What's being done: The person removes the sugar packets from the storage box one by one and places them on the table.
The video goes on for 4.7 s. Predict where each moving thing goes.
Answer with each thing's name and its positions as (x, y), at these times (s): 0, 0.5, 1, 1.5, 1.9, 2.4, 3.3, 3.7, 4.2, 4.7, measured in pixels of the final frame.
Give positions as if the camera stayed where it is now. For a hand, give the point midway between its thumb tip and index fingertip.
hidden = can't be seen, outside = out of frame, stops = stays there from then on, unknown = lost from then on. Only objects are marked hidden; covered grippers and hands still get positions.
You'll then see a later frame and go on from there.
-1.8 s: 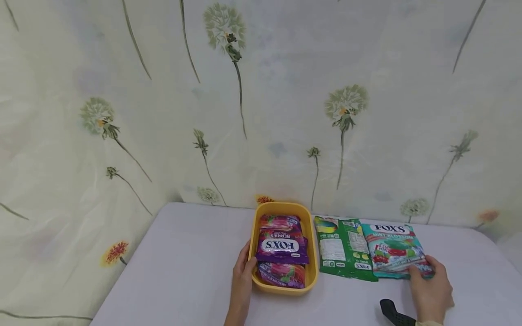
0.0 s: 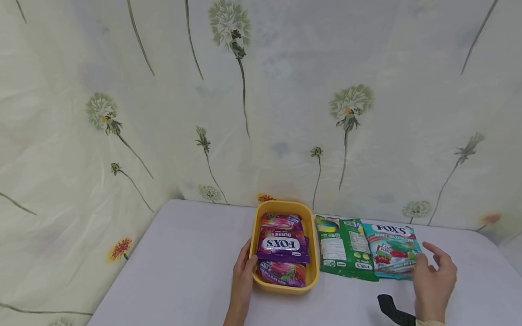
right hand: (430, 245) (381, 225) (314, 229) (296, 236) (296, 237) (298, 235) (308, 230) (303, 232) stops

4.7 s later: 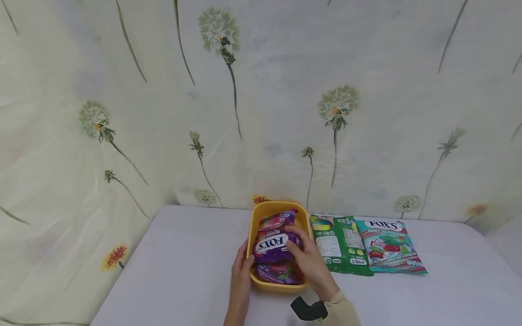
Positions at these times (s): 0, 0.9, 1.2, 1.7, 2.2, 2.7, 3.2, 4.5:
purple Fox's Berries candy packet: (276, 236) (276, 238) (278, 237) (282, 239) (296, 248) (306, 252) (311, 259) (321, 268)
right hand: (295, 232) (296, 229) (300, 227) (307, 230) (324, 242) (335, 247) (338, 253) (351, 263)

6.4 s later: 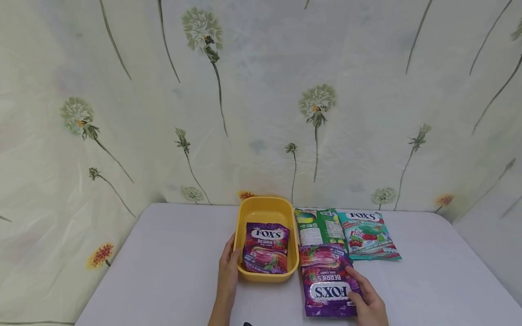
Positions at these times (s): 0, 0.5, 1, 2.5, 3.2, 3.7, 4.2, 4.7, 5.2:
right hand: (355, 277) (353, 282) (347, 283) (322, 248) (287, 237) (281, 234) (282, 233) (276, 235) (273, 237)

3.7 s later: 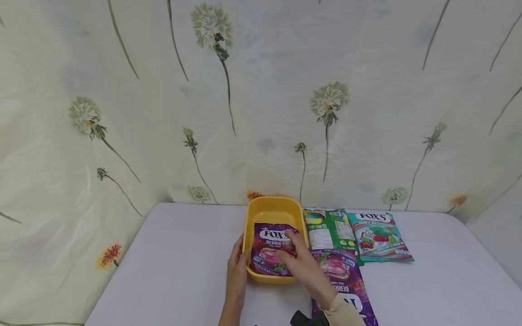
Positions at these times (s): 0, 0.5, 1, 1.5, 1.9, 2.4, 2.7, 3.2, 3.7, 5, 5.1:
purple Fox's Berries candy packet: (273, 249) (271, 248) (271, 248) (269, 246) (269, 245) (271, 240) (272, 240) (276, 241) (284, 243) (315, 253) (317, 254)
right hand: (291, 235) (291, 234) (286, 236) (282, 238) (282, 237) (287, 231) (289, 231) (295, 230) (305, 232) (341, 240) (343, 242)

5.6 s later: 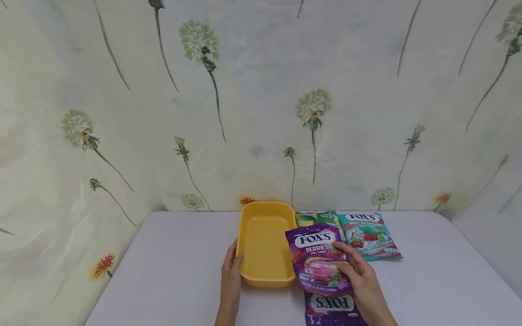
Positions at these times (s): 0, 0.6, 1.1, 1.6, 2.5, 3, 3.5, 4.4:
purple Fox's Berries candy packet: (319, 259) (339, 265) (365, 274) (373, 279) (378, 284) (386, 288) stops
right hand: (343, 244) (362, 251) (388, 261) (398, 266) (402, 273) (411, 276) (408, 278) (406, 280)

